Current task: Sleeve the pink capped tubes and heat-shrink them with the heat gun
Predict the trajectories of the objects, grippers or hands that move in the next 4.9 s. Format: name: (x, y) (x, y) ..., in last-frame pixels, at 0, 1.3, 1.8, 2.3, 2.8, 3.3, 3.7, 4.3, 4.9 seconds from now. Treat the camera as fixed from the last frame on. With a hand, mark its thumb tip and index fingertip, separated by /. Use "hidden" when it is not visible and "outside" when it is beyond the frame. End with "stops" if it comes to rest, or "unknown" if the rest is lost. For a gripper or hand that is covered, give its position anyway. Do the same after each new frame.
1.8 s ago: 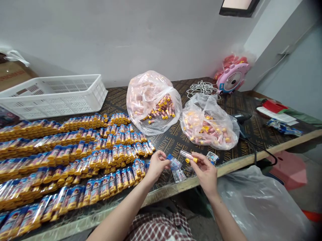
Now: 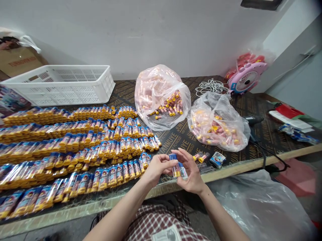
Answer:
handful of pink tubes: hidden (173, 107) (172, 110) (179, 130) (188, 145) stops
pink tube with yellow end: hidden hidden hidden hidden hidden (197, 154) (196, 153) (152, 160) (142, 167)
blue printed shrink sleeve: hidden hidden hidden hidden (184, 167) (183, 166) (179, 166) (132, 160) (138, 162)
right hand: (179, 176)/(179, 150) (163, 112)/(169, 106) (168, 115)/(171, 110) (179, 136)/(180, 129) (186, 153)/(183, 142) (197, 152)/(192, 150) (192, 155)/(189, 149) (159, 169)/(158, 161) (154, 175)/(146, 170)

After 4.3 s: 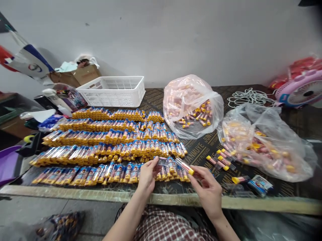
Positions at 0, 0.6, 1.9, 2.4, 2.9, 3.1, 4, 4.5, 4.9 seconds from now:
pink tube with yellow end: (185, 166) (174, 170) (183, 180) hidden hidden hidden hidden hidden hidden
blue printed shrink sleeve: (164, 161) (169, 165) (181, 176) hidden hidden hidden hidden hidden hidden
pink tube with yellow end: hidden hidden hidden hidden (217, 159) (227, 160) (216, 162) (208, 166) (203, 165)
blue printed shrink sleeve: hidden hidden hidden hidden (212, 182) (213, 181) (196, 157) (191, 158) (190, 158)
left hand: (160, 158)/(160, 161) (167, 160)/(166, 160) (185, 173)/(184, 175) (152, 138)/(143, 136) (209, 178)/(208, 177) (206, 177)/(208, 179) (197, 158)/(192, 158) (188, 151)/(185, 155) (187, 151)/(183, 155)
right hand: (191, 176)/(191, 168) (185, 181)/(179, 174) (186, 189)/(185, 162) (195, 170)/(197, 154) (213, 158)/(211, 149) (223, 162)/(224, 152) (222, 172)/(221, 164) (214, 178)/(213, 169) (210, 178)/(207, 167)

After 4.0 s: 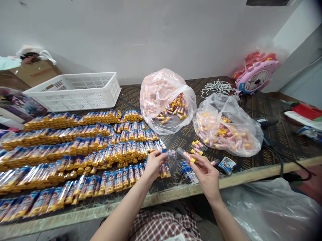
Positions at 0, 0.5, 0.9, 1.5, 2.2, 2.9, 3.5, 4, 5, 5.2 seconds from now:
pink tube with yellow end: (187, 155) (179, 161) (175, 161) (171, 162) (177, 175) (174, 174) hidden hidden hidden hidden
blue printed shrink sleeve: (170, 153) (165, 155) (164, 155) (164, 156) (175, 172) (173, 171) hidden hidden hidden hidden
pink tube with yellow end: hidden hidden hidden hidden hidden hidden hidden (199, 152) (206, 161) (197, 161)
blue printed shrink sleeve: hidden hidden hidden hidden hidden hidden hidden (190, 171) (181, 162) (173, 157)
left hand: (170, 155)/(167, 154) (162, 149)/(161, 153) (160, 149)/(159, 153) (166, 152)/(164, 152) (180, 171)/(178, 172) (176, 169)/(175, 172) (115, 142)/(110, 148) (187, 173)/(185, 170) (182, 165)/(176, 159) (173, 155)/(170, 157)
right hand: (192, 164)/(191, 156) (186, 171)/(183, 163) (183, 172)/(179, 162) (180, 173)/(175, 164) (181, 184)/(178, 157) (175, 180)/(177, 155) (184, 156)/(186, 152) (195, 155)/(196, 144) (205, 164)/(205, 160) (200, 167)/(201, 160)

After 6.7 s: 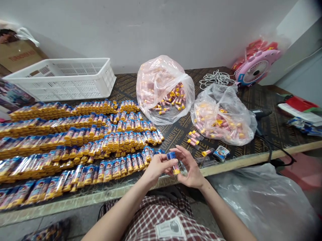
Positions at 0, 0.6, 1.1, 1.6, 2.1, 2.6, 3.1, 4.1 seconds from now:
pink tube with yellow end: (174, 165) (166, 160) hidden hidden hidden hidden hidden hidden
blue printed shrink sleeve: (173, 162) (164, 157) hidden hidden hidden hidden hidden hidden
pink tube with yellow end: hidden hidden hidden (193, 142) (193, 144) (189, 143) (171, 150) (165, 157)
blue printed shrink sleeve: hidden hidden hidden (184, 160) (185, 159) (169, 144) (154, 144) (162, 152)
left hand: (179, 161)/(177, 163) (169, 154)/(167, 159) (100, 138)/(91, 147) (169, 152)/(170, 153) (178, 158)/(180, 159) (169, 149)/(164, 143) (150, 140)/(150, 143) (164, 151)/(164, 153)
right hand: (179, 174)/(177, 148) (176, 164)/(179, 140) (183, 139)/(187, 132) (189, 138)/(189, 135) (191, 147)/(189, 144) (192, 144)/(192, 139) (177, 158)/(176, 152) (172, 163)/(172, 147)

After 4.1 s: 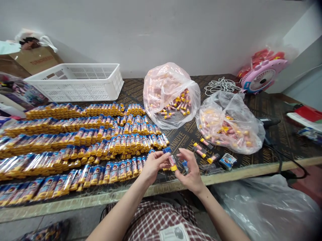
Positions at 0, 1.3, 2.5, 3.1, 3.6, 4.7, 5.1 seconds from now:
pink tube with yellow end: (172, 161) (91, 144) hidden hidden hidden hidden hidden
blue printed shrink sleeve: (170, 157) (90, 143) hidden hidden hidden hidden hidden
pink tube with yellow end: hidden hidden (208, 157) (204, 155) (198, 159) (183, 166) (184, 167)
blue printed shrink sleeve: hidden (188, 167) (192, 165) (187, 153) (183, 154) (182, 163) (183, 163)
left hand: (172, 156)/(170, 158) (102, 139)/(97, 145) (185, 164)/(186, 163) (188, 155)/(183, 151) (179, 146)/(176, 151) (186, 159)/(183, 162) (187, 160)/(182, 163)

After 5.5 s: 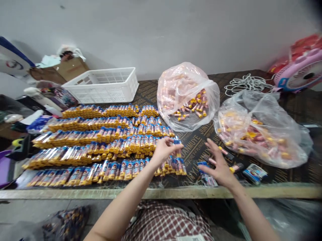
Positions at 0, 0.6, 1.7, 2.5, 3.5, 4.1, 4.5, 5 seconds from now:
pink tube with yellow end: (178, 150) (145, 120) hidden hidden hidden hidden hidden hidden
blue printed shrink sleeve: (177, 147) (146, 119) hidden hidden hidden hidden hidden hidden
pink tube with yellow end: (222, 151) (218, 156) (227, 160) (215, 156) (186, 162) (192, 170) (190, 169) (123, 125)
blue printed shrink sleeve: (206, 174) (206, 174) (206, 172) (193, 153) (182, 156) (190, 166) (190, 166) (123, 123)
left hand: (182, 145)/(176, 145) (155, 119)/(148, 121) (202, 170)/(200, 171) (191, 152)/(186, 152) (183, 152)/(181, 151) (194, 163)/(189, 163) (192, 161)/(187, 163) (132, 123)/(124, 129)
right hand: (201, 164)/(208, 142) (216, 155)/(213, 150) (227, 161)/(227, 157) (221, 163)/(221, 156) (193, 169)/(191, 155) (195, 179)/(196, 153) (191, 175)/(195, 151) (212, 158)/(215, 148)

